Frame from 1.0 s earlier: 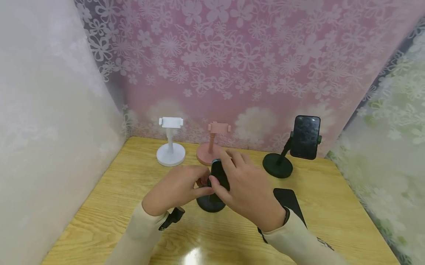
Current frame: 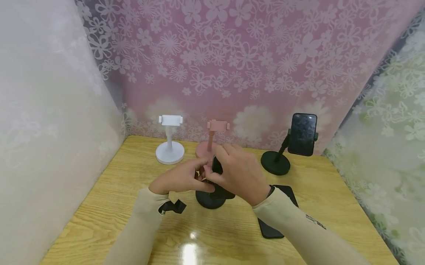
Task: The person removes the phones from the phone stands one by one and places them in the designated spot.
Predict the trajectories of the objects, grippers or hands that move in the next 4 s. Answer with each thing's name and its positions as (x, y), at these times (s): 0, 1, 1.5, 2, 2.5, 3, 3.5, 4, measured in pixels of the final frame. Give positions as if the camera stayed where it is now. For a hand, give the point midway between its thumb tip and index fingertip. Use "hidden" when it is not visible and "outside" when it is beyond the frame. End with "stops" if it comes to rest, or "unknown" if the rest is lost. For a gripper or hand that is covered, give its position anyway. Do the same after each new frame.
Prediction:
right hand: (218, 161) (222, 163) (222, 164) (225, 165) (228, 166) (230, 167) (227, 165) (226, 166)

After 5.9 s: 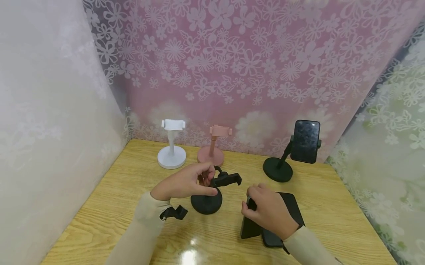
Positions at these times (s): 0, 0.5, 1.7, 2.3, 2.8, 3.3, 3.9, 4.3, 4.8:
right hand: (251, 202) (245, 202) (241, 198) (237, 199) (236, 201) (239, 202) (248, 188) (255, 193) (270, 180)

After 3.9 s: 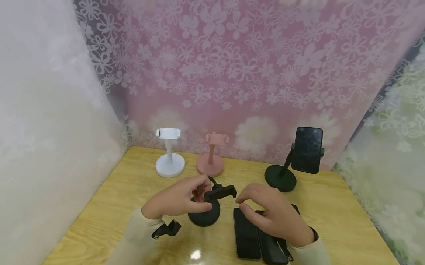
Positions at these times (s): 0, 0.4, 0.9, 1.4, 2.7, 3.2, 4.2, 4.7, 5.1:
black phone stand: (211, 202) (211, 201) (210, 202) (214, 202) (246, 166) stops
left hand: (214, 200) (215, 200) (214, 203) (220, 200) (251, 156) (240, 162) (202, 182) (204, 184) (208, 185)
right hand: (242, 201) (247, 209) (265, 193) (278, 188) (292, 185) (295, 177) (335, 157) (315, 158) (313, 159)

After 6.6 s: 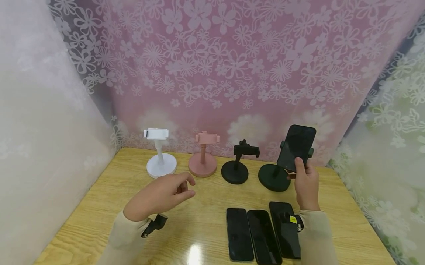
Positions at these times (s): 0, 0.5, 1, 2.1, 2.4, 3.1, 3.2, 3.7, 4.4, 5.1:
dark green phone stand: (277, 169) (278, 169) (278, 169) (288, 170) (288, 169) (289, 174) (287, 176) (275, 186) (230, 202) (197, 216)
black smartphone: (297, 148) (297, 148) (298, 148) (313, 145) (318, 144) (328, 150) (328, 151) (308, 158) (251, 173) (204, 191)
left hand: (199, 190) (199, 191) (200, 191) (201, 193) (203, 194) (204, 196) (205, 197) (207, 199) (210, 200) (190, 202)
right hand: (298, 157) (298, 155) (301, 155) (320, 152) (324, 153) (338, 161) (338, 164) (324, 170) (269, 181) (224, 192)

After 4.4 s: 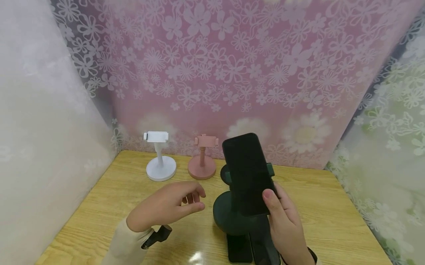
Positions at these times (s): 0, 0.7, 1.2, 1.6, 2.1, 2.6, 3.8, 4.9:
dark green phone stand: (229, 203) (196, 217) (189, 218) (189, 218) (187, 216) (190, 220) (191, 222) (187, 216)
black smartphone: (249, 174) (204, 193) (200, 192) (204, 192) (205, 191) (205, 192) (208, 192) (204, 196)
left hand: (209, 201) (189, 204) (190, 206) (192, 206) (189, 193) (204, 197) (202, 199) (204, 195)
right hand: (267, 183) (223, 194) (217, 194) (222, 194) (224, 173) (211, 169) (219, 178) (218, 191)

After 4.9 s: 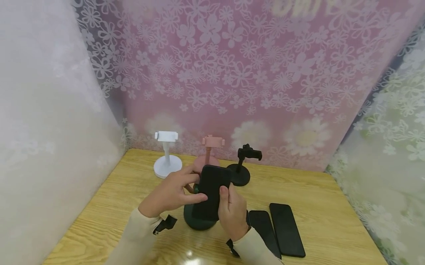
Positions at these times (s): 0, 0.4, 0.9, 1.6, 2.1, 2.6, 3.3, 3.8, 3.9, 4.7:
right hand: (225, 188) (227, 186) (227, 186) (231, 193) (233, 185) (220, 163) (207, 169) stops

